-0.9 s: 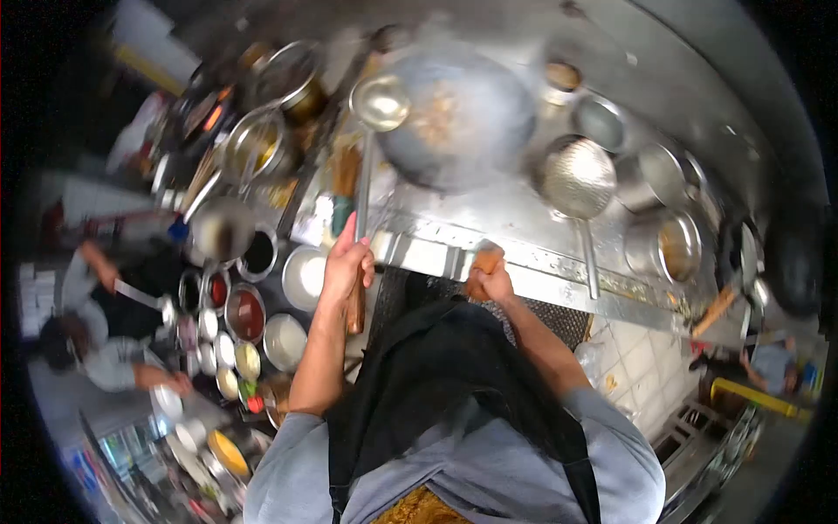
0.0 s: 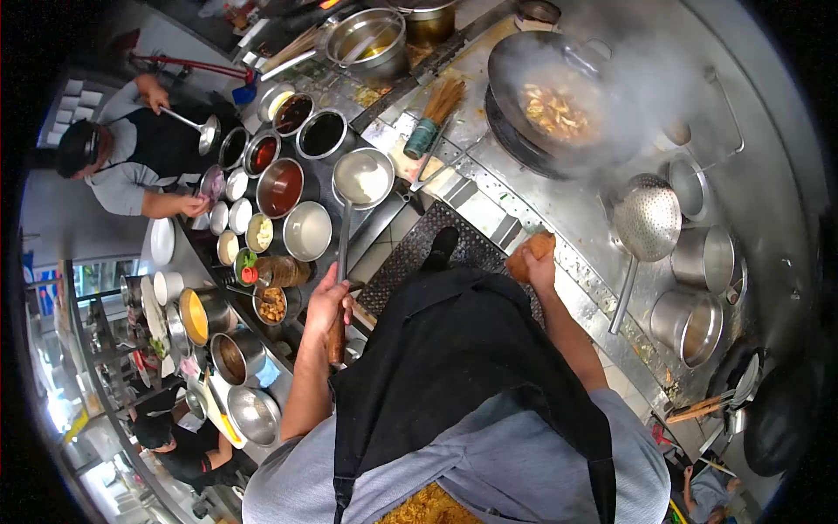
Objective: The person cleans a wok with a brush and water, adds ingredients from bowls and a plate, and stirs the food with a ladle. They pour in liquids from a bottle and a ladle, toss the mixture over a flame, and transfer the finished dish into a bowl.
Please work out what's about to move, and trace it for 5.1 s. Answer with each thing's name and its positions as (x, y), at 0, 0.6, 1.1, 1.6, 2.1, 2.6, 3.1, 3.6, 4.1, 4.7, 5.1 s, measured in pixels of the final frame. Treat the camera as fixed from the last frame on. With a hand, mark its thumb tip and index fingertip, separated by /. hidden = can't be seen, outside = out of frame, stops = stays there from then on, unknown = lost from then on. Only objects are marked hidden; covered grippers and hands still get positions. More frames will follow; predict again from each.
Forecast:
long steel ladle with wooden handle: (344, 242) (363, 193) (502, 90) (507, 86) (516, 78) (523, 116) (507, 75) (515, 117) (496, 89) (514, 128) (499, 99)
orange cloth: (532, 253) (533, 252) (547, 276) (544, 283) (544, 283) (542, 285) (543, 278) (543, 288) (540, 287) (551, 308) (553, 301)
left hand: (347, 281)/(337, 259) (339, 243)/(343, 216) (485, 118)/(489, 87) (492, 108)/(499, 83) (500, 96)/(508, 75) (497, 118)/(510, 122) (485, 103)/(492, 80) (490, 137)/(502, 116) (481, 114)/(485, 91) (504, 139)/(506, 127) (482, 127)/(489, 93)
right hand: (527, 245)/(536, 237) (529, 247)/(544, 240) (535, 271)/(550, 267) (532, 276)/(544, 276) (533, 277)/(545, 277) (533, 280)/(544, 279) (531, 276)/(543, 273) (533, 281)/(542, 278) (532, 282)/(541, 279) (543, 302)/(552, 298) (542, 298)/(548, 293)

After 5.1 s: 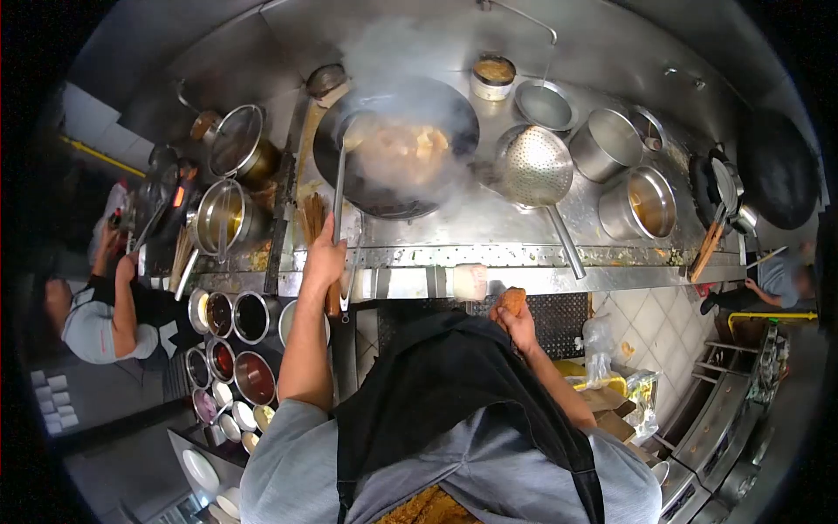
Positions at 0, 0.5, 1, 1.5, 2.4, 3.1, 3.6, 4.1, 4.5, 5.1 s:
long steel ladle with wooden handle: (338, 203) (320, 253) (319, 400) (317, 393) (349, 194) (353, 174) (341, 198) (322, 196) (338, 213) (386, 207)
orange cloth: (511, 301) (481, 297) (461, 294) (470, 293) (401, 215) (405, 210) (411, 211) (428, 254) (436, 263) (492, 248)
large black wok: (395, 144) (395, 144) (395, 144) (395, 144) (395, 144) (395, 140) (394, 141) (403, 167) (408, 173) (424, 176)
left hand: (344, 235)/(328, 205) (334, 290)/(319, 268) (345, 427)/(325, 409) (340, 425)/(324, 406) (354, 225)/(346, 200) (344, 194)/(344, 168) (339, 220)/(342, 197) (315, 238)/(309, 202) (329, 265)/(326, 232) (385, 249)/(374, 214)
right hand: (500, 307)/(503, 298) (475, 300)/(476, 286) (453, 293)/(451, 283) (463, 290)/(462, 277) (409, 191)/(394, 206) (400, 190)/(396, 195) (402, 200)/(398, 199) (424, 242)/(422, 237) (434, 252)/(428, 248) (488, 238)/(480, 235)

